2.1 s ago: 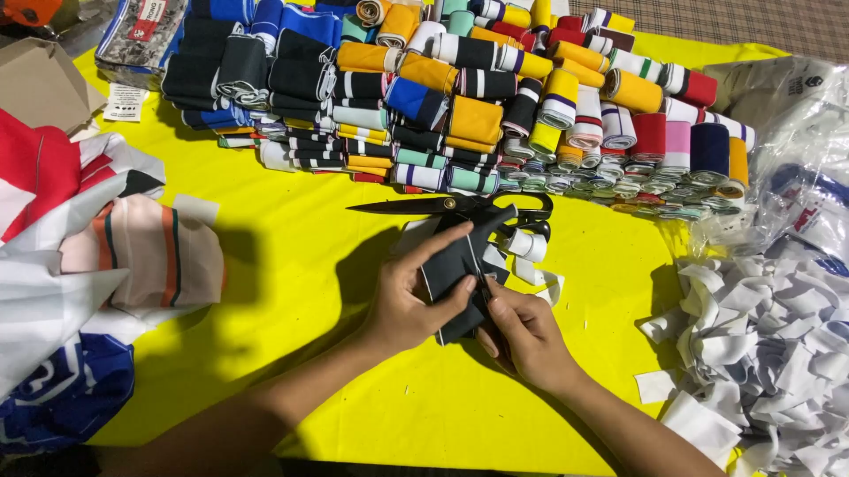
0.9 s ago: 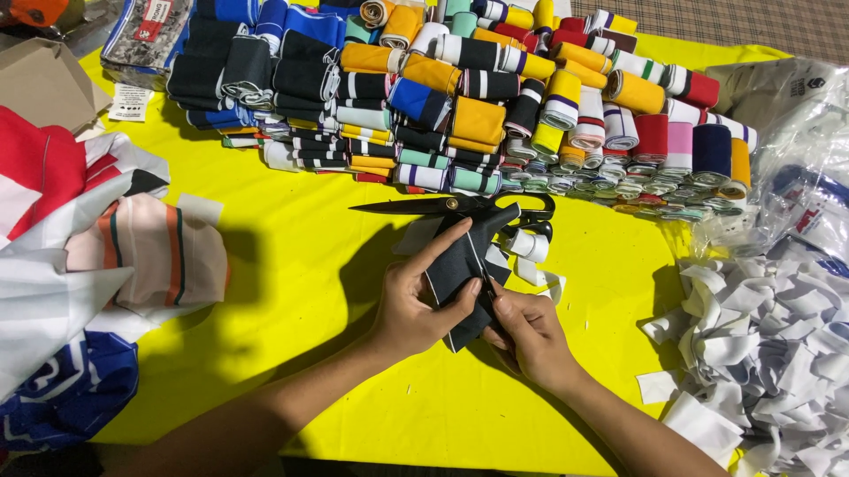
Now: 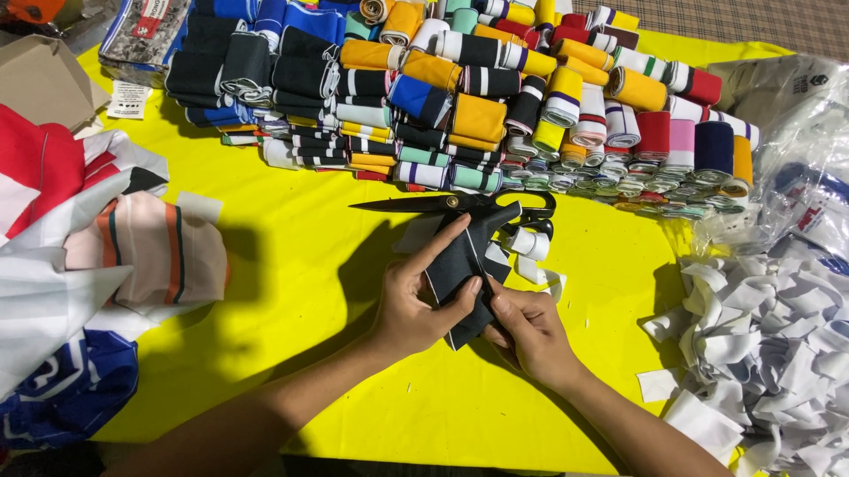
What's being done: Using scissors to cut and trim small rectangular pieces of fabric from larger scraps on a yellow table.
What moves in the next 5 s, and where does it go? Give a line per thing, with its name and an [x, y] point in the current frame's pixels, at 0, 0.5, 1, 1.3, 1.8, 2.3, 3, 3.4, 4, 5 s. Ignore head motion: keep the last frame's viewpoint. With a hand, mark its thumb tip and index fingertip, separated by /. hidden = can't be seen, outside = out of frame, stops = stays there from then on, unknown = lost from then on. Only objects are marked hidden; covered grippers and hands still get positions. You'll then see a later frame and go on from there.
black fabric piece with white lines: [464, 273] [467, 277] [466, 275] [465, 275] [467, 278] [468, 277] [459, 258] [478, 261] [507, 265] [497, 264]
small thread snips with red handle: [488, 291] [490, 291] [490, 291] [489, 291] [491, 291] [492, 291] [499, 282] [549, 273] [642, 272] [585, 265]
left hand: [477, 288]/[466, 222] [480, 292]/[471, 226] [481, 292]/[473, 226] [479, 292]/[469, 224] [482, 296]/[475, 227] [481, 294]/[474, 226] [448, 250]/[442, 198] [476, 286]/[486, 239] [444, 292]/[468, 275] [503, 285]/[499, 272]
right hand: [500, 295]/[478, 335] [499, 297]/[476, 333] [499, 297]/[481, 340] [497, 297]/[478, 337] [499, 298]/[472, 328] [500, 298]/[476, 332] [509, 284]/[473, 309] [501, 285]/[520, 280] [579, 239]/[605, 274] [527, 253]/[554, 276]

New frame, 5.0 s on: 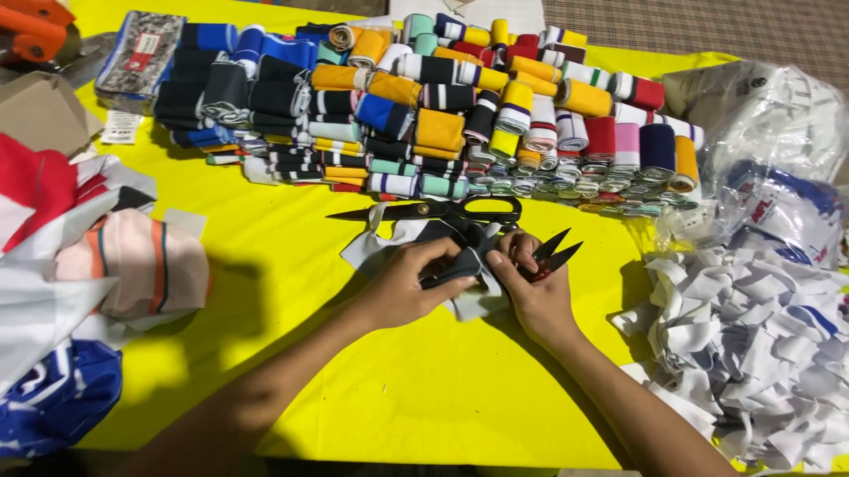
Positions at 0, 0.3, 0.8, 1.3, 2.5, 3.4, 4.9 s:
black fabric piece with white lines: [464, 262] [465, 267] [466, 268] [470, 277] [477, 252] [457, 251] [466, 244]
small thread snips with red handle: [547, 260] [549, 267] [544, 271] [529, 270] [542, 264] [520, 261] [538, 243]
left hand: [470, 281]/[467, 269] [432, 266]/[442, 247] [446, 264]/[436, 264] [462, 270]/[455, 236] [454, 263]/[440, 237] [452, 254]/[458, 231] [463, 269]/[471, 228]
right hand: [492, 251]/[519, 272] [479, 275]/[527, 287] [499, 263]/[528, 287] [484, 272]/[490, 268] [507, 250]/[500, 242] [484, 258]/[471, 227] [507, 236]/[506, 196]

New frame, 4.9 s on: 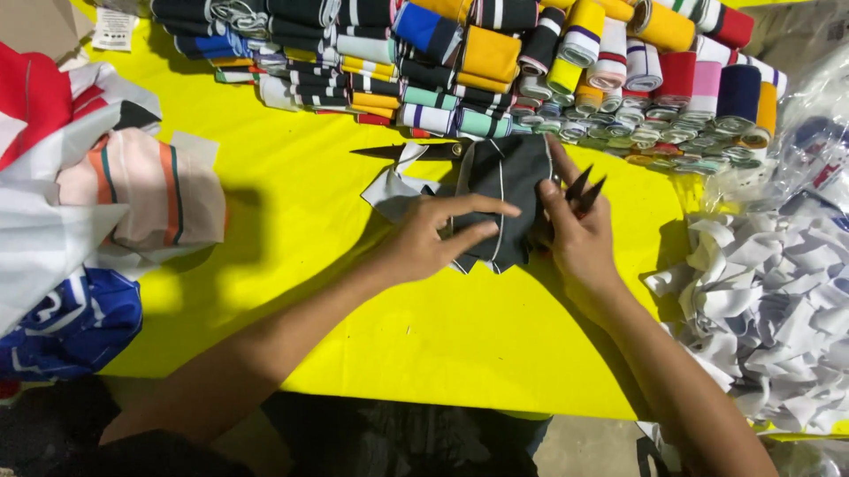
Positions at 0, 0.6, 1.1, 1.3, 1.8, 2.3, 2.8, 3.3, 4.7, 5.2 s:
black fabric piece with white lines: [501, 196] [466, 190] [466, 189] [471, 196] [475, 201] stops
small thread snips with red handle: [578, 199] [525, 241] [493, 241] [503, 250] [509, 253] [509, 255] stops
left hand: [500, 223]/[514, 179] [474, 209]/[469, 132] [476, 221]/[469, 134] [483, 239]/[479, 143] [491, 242]/[487, 140] [496, 250]/[494, 143] [494, 250]/[494, 145] [494, 257]/[492, 150] stops
right hand: [546, 189]/[547, 144] [490, 239]/[474, 219] [496, 248]/[472, 291] [520, 237]/[479, 287] [514, 236]/[483, 273] [510, 235]/[475, 261] [508, 235]/[473, 257] stops

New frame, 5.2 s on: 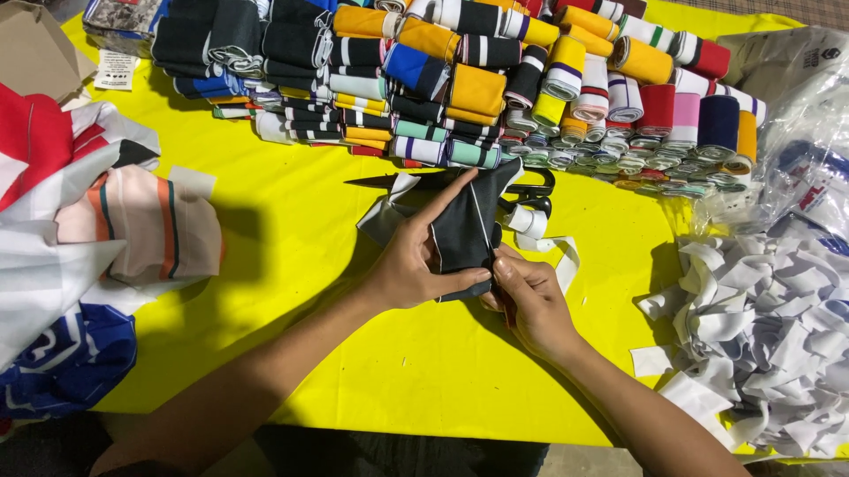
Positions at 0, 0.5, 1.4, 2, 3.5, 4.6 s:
black fabric piece with white lines: [467, 229] [469, 232] [474, 239] [475, 239] [482, 242] [484, 244]
left hand: [487, 283]/[479, 171] [488, 287]/[483, 176] [489, 295]/[488, 182] [487, 291]/[487, 176] [492, 303]/[498, 189] [493, 311]/[500, 201]
right hand: [498, 260]/[467, 284] [498, 261]/[472, 291] [500, 258]/[482, 296] stops

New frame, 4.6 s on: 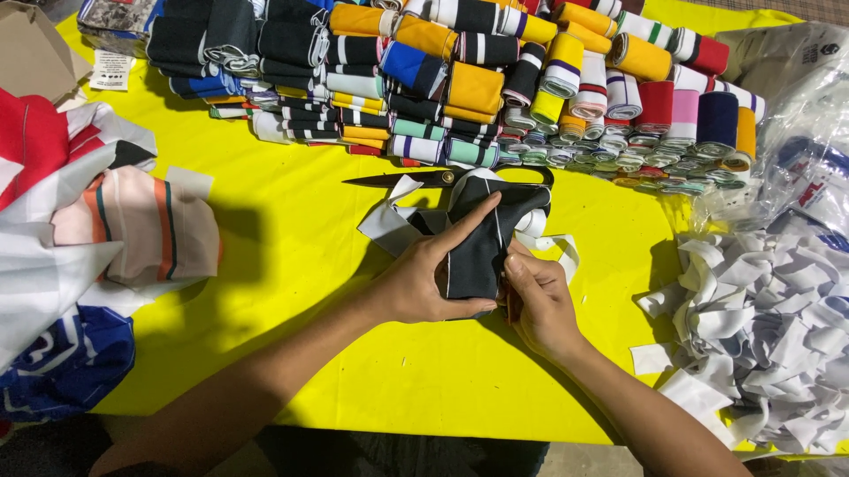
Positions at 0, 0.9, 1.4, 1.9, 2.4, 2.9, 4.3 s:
left hand: [491, 310]/[497, 199] [482, 252]/[498, 209] [484, 280]/[487, 208] [482, 278]/[487, 205] [484, 282]/[493, 208] [487, 287]/[496, 210] [487, 292]/[494, 213]
right hand: [506, 256]/[487, 292] [507, 254]/[483, 285] [502, 257]/[476, 290] [499, 257]/[469, 275] [497, 257]/[466, 274] [499, 252]/[468, 277] [502, 255]/[471, 282]

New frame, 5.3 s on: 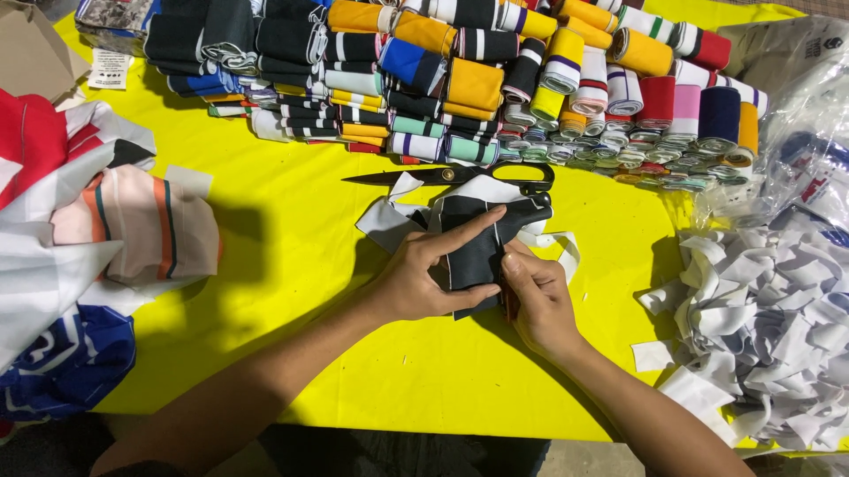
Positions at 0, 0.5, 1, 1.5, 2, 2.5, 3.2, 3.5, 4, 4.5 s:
left hand: [492, 293]/[501, 210] [492, 293]/[503, 211] [493, 292]/[504, 208] [476, 239]/[494, 197] [486, 272]/[491, 195] [483, 271]/[492, 194] [483, 276]/[491, 195] [482, 267]/[483, 180] [484, 273]/[486, 186] [484, 277]/[489, 194]
right hand: [507, 255]/[485, 294] [507, 254]/[486, 293] [505, 251]/[472, 249] [509, 250]/[480, 281] [504, 252]/[473, 274] [496, 255]/[464, 269] [494, 254]/[461, 267] [501, 260]/[470, 270] [492, 253]/[460, 267] [498, 253]/[469, 271]

